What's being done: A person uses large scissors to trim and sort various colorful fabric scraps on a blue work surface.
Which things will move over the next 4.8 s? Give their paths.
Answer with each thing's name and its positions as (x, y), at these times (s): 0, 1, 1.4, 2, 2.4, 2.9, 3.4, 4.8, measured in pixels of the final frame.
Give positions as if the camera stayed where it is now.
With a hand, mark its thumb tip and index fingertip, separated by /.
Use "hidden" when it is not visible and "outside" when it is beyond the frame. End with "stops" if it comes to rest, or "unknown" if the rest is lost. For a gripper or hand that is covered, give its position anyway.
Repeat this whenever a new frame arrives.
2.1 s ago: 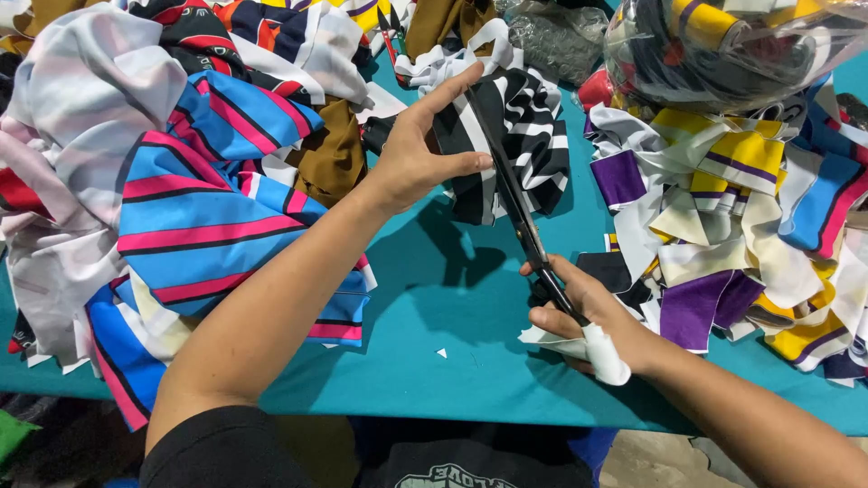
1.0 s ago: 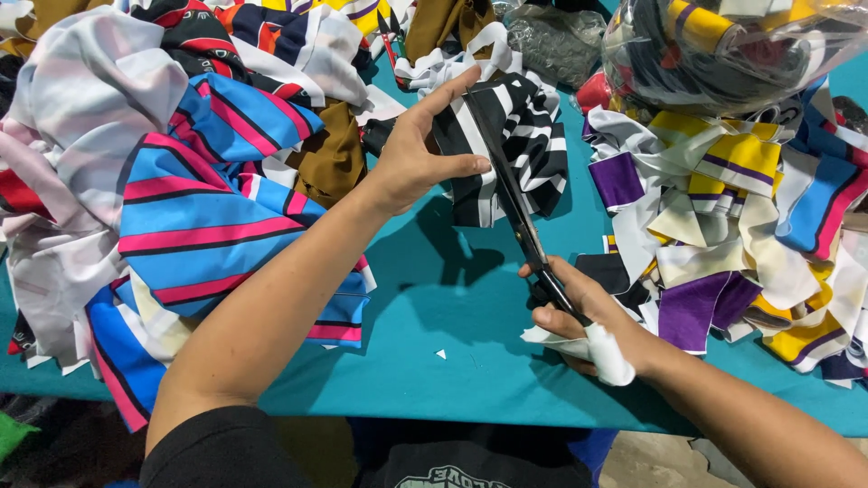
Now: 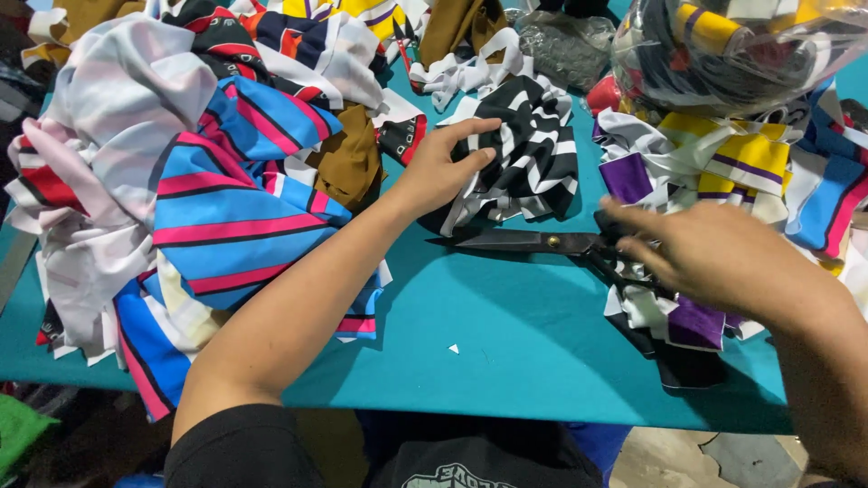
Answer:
black and white striped fabric: (518, 152) (519, 147) (529, 156) (558, 162) (533, 154) (551, 166) (536, 154) (540, 166)
left hand: (490, 150)/(501, 123) (498, 169)/(516, 139) (494, 167)/(521, 143) (511, 187)/(524, 177) (515, 188)/(521, 181) (510, 181)/(524, 162) (531, 220)/(545, 207) (473, 105)/(511, 115)
right hand: (622, 251)/(604, 207) (559, 184)/(573, 148) (584, 184)/(560, 161) (592, 210)/(616, 162) (558, 180)/(549, 230) (625, 173)/(639, 83) (568, 194)/(560, 156) (609, 183)/(606, 155)

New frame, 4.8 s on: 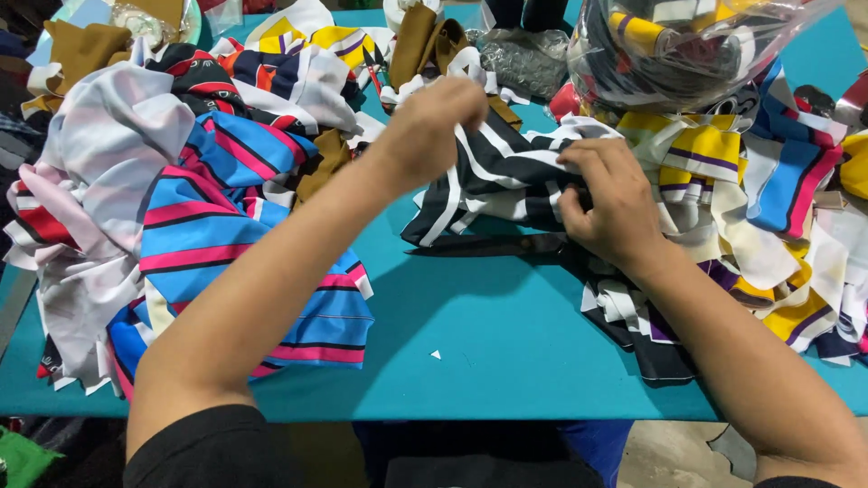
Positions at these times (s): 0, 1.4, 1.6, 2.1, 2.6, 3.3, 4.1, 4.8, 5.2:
large black scissors: (529, 245) (529, 245) (521, 243) (561, 215) (579, 175) (505, 222) (525, 204) (473, 218) (473, 219)
black and white striped fabric: (505, 174) (527, 148) (524, 149) (511, 155) (499, 158) stops
left hand: (435, 122)/(468, 128) (460, 210)/(461, 195) (447, 199)/(449, 193) (429, 199)/(433, 200) (475, 211)/(477, 209) (525, 305)/(511, 308) (526, 312)/(496, 317) (463, 190)/(480, 200) (459, 192)/(479, 204)
right hand: (570, 184)/(564, 158) (523, 246)/(539, 212) (526, 255)/(532, 234) (565, 238)/(563, 213) (573, 194)/(586, 185) (498, 233)/(514, 216) (517, 216)/(535, 201) (493, 254)/(506, 224) (503, 263)/(515, 208)

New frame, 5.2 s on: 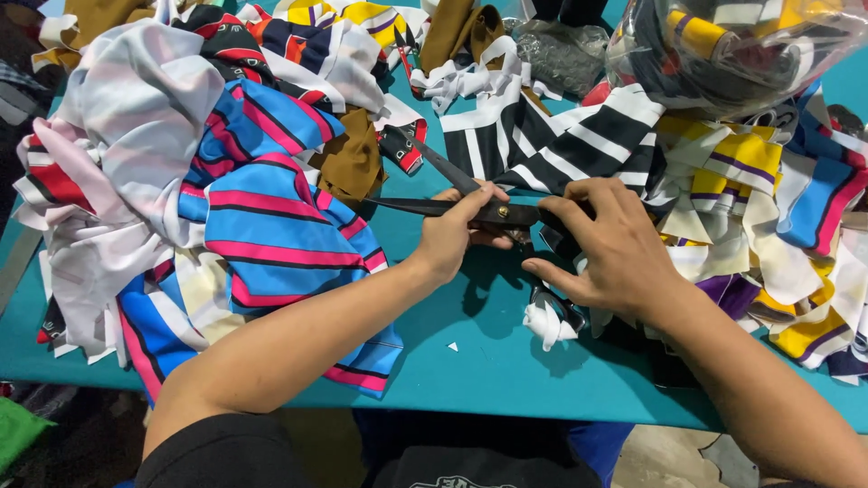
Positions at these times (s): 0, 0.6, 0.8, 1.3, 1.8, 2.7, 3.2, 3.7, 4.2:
large black scissors: (503, 213) (502, 211) (506, 219) (500, 218) (511, 221) (593, 133) (634, 130) (586, 133) (563, 141)
black and white striped fabric: (545, 144) (545, 144) (545, 144) (545, 144) (545, 144) (524, 171) (523, 156) (529, 167) (517, 175)
left hand: (489, 184)/(507, 199) (489, 182)/(507, 200) (496, 188)/(510, 205) (488, 189)/(501, 205) (513, 193)/(514, 196) (489, 177)/(471, 165) (481, 107)/(451, 90) (494, 186)/(510, 143) (490, 179)/(509, 150)
right hand: (530, 260)/(547, 205) (558, 276)/(547, 195) (556, 275)/(539, 212) (547, 338)/(541, 218) (521, 301)/(541, 225) (570, 196)/(613, 148) (574, 200)/(632, 155) (556, 200)/(606, 154) (537, 211)/(582, 165)

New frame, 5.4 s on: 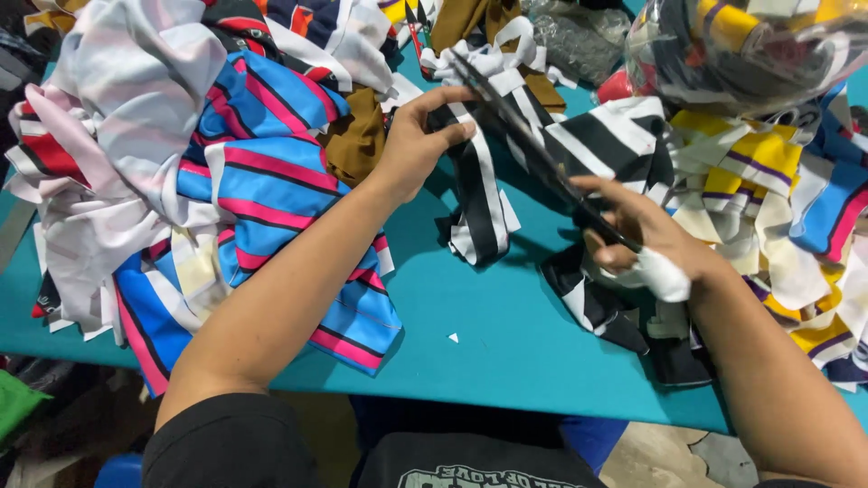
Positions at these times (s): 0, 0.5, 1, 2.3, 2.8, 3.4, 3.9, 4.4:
large black scissors: (559, 180) (583, 191) (581, 203) (544, 196) (526, 192) (523, 193) (523, 197) (525, 199)
left hand: (474, 126)/(476, 98) (467, 120)/(463, 70) (459, 113)/(456, 67) (477, 132)/(461, 63) (490, 143)/(459, 63) (495, 147)/(451, 58) (493, 150)/(452, 59) (470, 116)/(460, 59)
right hand: (599, 260)/(565, 188) (673, 240)/(594, 222) (683, 248)/(624, 215) (608, 246)/(545, 231) (572, 260)/(527, 238) (554, 259)/(522, 236) (542, 266)/(519, 238) (549, 266)/(522, 239)

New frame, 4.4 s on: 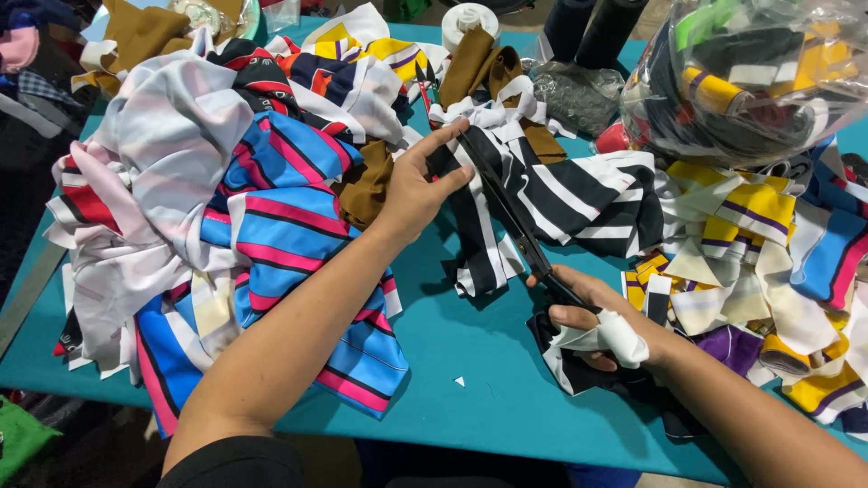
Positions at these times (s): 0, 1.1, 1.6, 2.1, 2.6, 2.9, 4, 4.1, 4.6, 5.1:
large black scissors: (526, 245) (525, 248) (529, 250) (526, 249) (527, 252) (569, 255) (573, 167) (571, 164) (612, 159) (598, 178)
black and white striped fabric: (540, 192) (539, 194) (540, 195) (539, 194) (539, 196) (536, 196) (521, 202) (525, 202) (539, 212) (532, 203)
left hand: (472, 167)/(463, 117) (470, 167)/(464, 120) (484, 192)/(466, 121) (487, 193)/(465, 121) (480, 181)/(465, 125) (453, 160)/(456, 121) (481, 190)/(503, 182) (487, 194)/(505, 190) (509, 240)/(530, 226) (488, 197)/(506, 190)
right hand: (550, 311)/(524, 283) (540, 313)/(520, 287) (552, 313)/(523, 289) (541, 313)/(522, 288) (551, 311)/(525, 287) (587, 323)/(584, 261) (553, 232)/(583, 163) (572, 228)/(588, 165) (574, 220)/(605, 154) (573, 241)/(601, 170)

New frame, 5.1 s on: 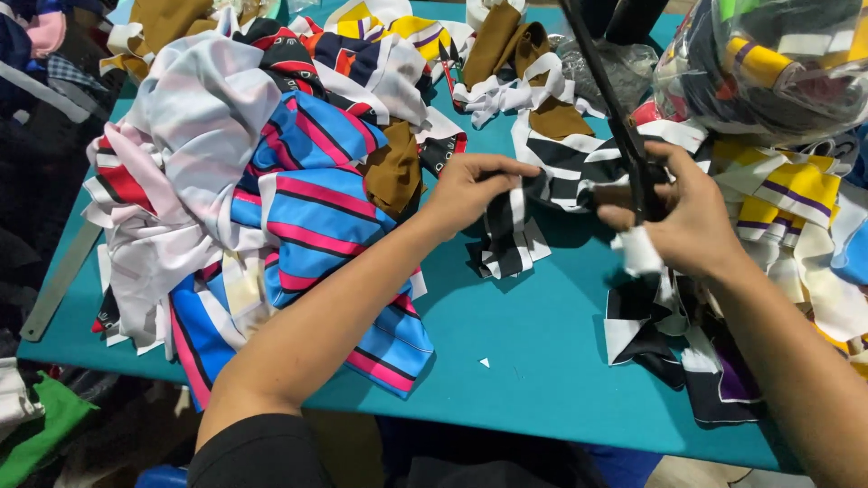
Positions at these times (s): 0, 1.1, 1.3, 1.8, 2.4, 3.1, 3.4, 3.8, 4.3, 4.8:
large black scissors: (633, 156) (565, 238) (556, 238) (556, 243) (556, 244) (554, 246) (556, 247) stops
black and white striped fabric: (563, 183) (586, 175) (583, 173) (585, 172) (584, 169) (588, 171) (590, 169) stops
left hand: (517, 177)/(536, 169) (518, 171)/(503, 108) (515, 166)/(493, 102) (518, 172)/(494, 101) (523, 176)/(497, 102) (502, 143)/(494, 129) (498, 140)/(498, 134) (515, 153)/(525, 149) (516, 150)/(530, 145) (527, 159)/(539, 155)
right hand: (606, 221)/(636, 149) (610, 305)/(565, 267) (583, 295)/(546, 263) (569, 307)/(544, 274) (566, 311)/(542, 274) (563, 313)/(548, 271) (569, 314)/(545, 276) (573, 318)/(545, 275) (561, 316)/(546, 270) (559, 317)/(544, 271)

